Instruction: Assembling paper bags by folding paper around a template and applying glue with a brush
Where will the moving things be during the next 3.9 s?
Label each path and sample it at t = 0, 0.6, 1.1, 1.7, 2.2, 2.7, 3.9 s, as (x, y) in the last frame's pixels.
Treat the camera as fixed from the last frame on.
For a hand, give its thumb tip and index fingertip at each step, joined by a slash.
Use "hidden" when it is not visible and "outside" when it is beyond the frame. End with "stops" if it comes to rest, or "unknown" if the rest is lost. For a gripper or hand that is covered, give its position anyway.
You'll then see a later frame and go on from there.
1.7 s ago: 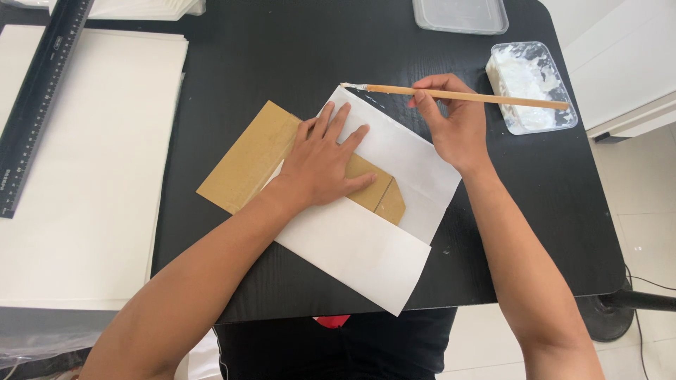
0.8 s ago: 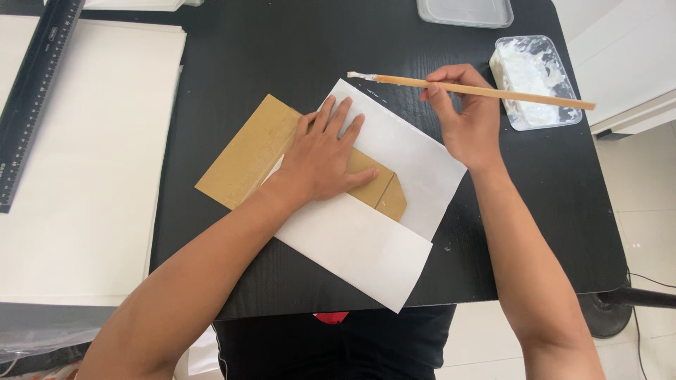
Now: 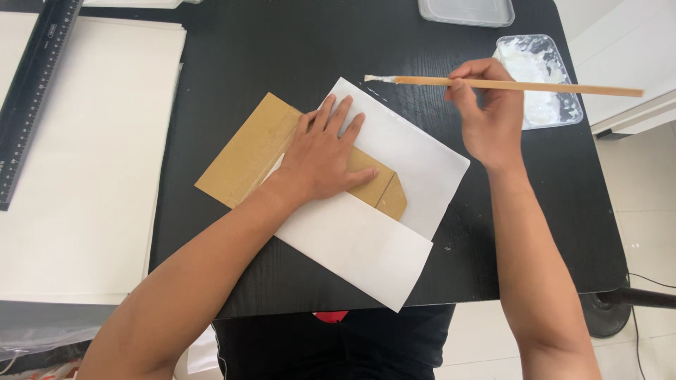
wooden glue brush: (504, 84) (461, 92) (461, 93) (459, 95) (461, 94) (466, 96) (470, 97)
left hand: (376, 169)/(361, 116) (378, 169)/(361, 115) (377, 169)/(360, 116) (377, 169)/(360, 115) (377, 170)/(361, 123) (377, 171)/(349, 141) (376, 169)/(352, 133)
right hand: (455, 77)/(452, 79) (416, 85)/(416, 87) (419, 84)/(419, 84) (417, 88)/(415, 90) (420, 84)/(419, 85) (426, 84)/(426, 85) (426, 92)/(423, 93)

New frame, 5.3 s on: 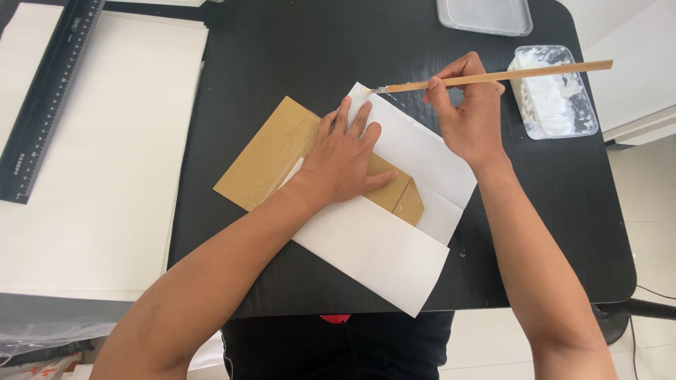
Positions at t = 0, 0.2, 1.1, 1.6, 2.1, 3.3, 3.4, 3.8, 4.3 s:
wooden glue brush: (489, 77) (495, 83) (488, 74) (487, 72) (494, 79) (503, 118) (509, 121) (516, 117) (507, 121)
right hand: (431, 76)/(438, 86) (436, 82)/(445, 91) (430, 73)/(437, 82) (429, 73)/(434, 83) (441, 79)/(445, 87) (456, 109)/(453, 106) (462, 113)/(459, 110) (467, 104)/(466, 101) (452, 114)/(455, 109)

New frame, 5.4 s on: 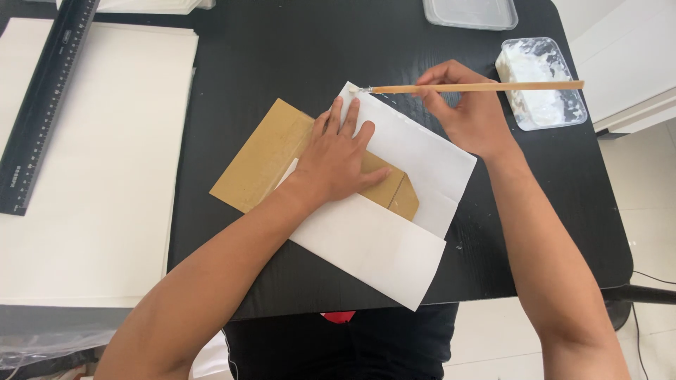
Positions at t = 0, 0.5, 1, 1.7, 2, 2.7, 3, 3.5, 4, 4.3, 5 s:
wooden glue brush: (469, 88) (497, 93) (498, 91) (520, 100) (562, 95) (646, 71) (642, 93) (607, 92) (533, 99) (517, 98) (554, 101)
right hand: (420, 87)/(422, 88) (446, 94)/(446, 93) (445, 93)/(445, 92) (463, 106)/(464, 105) (497, 106)/(492, 108) (623, 58)/(623, 65) (623, 90)/(612, 103) (588, 80)/(588, 87) (475, 95)/(477, 99) (462, 93)/(465, 98) (484, 98)/(490, 102)

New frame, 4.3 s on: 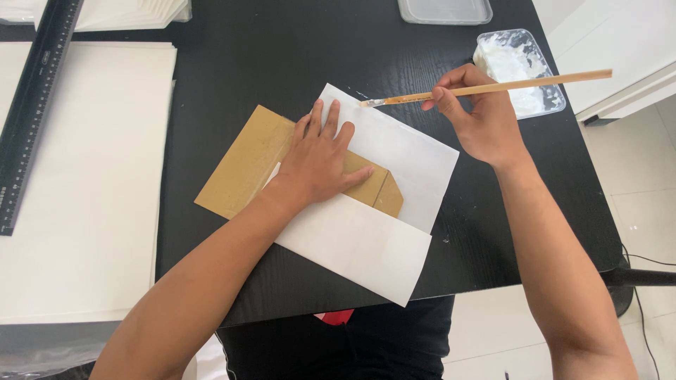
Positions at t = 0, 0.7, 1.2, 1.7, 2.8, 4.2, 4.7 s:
wooden glue brush: (486, 89) (521, 89) (477, 80) (470, 71) (450, 69) (570, 78) (617, 76)
right hand: (433, 88)/(437, 92) (454, 92)/(461, 95) (420, 89)/(425, 91) (413, 83)/(420, 82) (402, 79)/(403, 81) (541, 77)/(541, 80) (588, 74)/(584, 86)

